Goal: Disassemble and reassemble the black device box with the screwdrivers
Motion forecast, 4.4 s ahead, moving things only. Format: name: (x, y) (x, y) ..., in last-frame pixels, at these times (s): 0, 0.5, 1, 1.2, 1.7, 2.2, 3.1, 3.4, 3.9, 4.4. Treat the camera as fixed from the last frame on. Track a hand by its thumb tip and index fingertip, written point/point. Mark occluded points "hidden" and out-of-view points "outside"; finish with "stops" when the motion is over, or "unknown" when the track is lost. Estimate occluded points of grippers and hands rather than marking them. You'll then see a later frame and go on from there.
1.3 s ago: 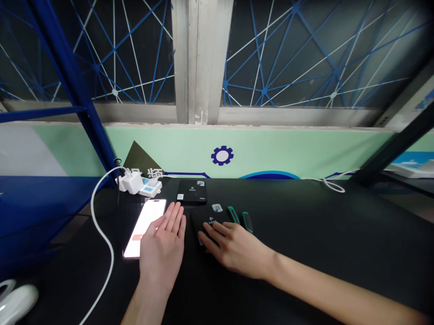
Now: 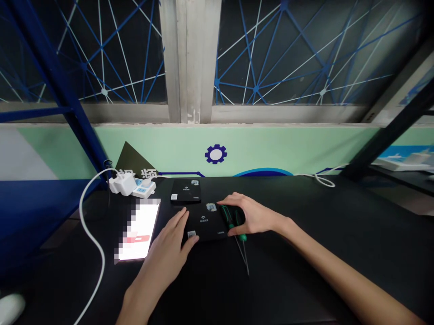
black device box: (205, 222) (204, 225) (204, 225) (204, 225) (204, 225) (204, 225) (209, 228) (210, 229) (211, 225) (211, 212)
green-handled screwdriver: (243, 237) (243, 237) (243, 237) (243, 237) (254, 228) (246, 221) (252, 230) (258, 240) stops
green-handled screwdriver: (231, 226) (231, 226) (231, 226) (231, 226) (231, 226) (231, 226) (244, 222) (252, 230) stops
left hand: (198, 237)/(193, 212) (195, 240)/(191, 213) (196, 240)/(192, 212) (196, 240)/(192, 212) (192, 237)/(189, 212) (193, 236)/(190, 212) (198, 239)/(195, 214) (198, 238)/(195, 214) (199, 235)/(192, 210) (197, 226)/(192, 201)
right hand: (228, 236)/(216, 204) (227, 222)/(218, 197) (228, 210)/(226, 188) (237, 218)/(225, 192) (242, 216)/(225, 190) (228, 196)/(224, 192) (231, 207)/(231, 199) (222, 219)/(217, 196) (220, 243)/(210, 202) (222, 212)/(217, 188)

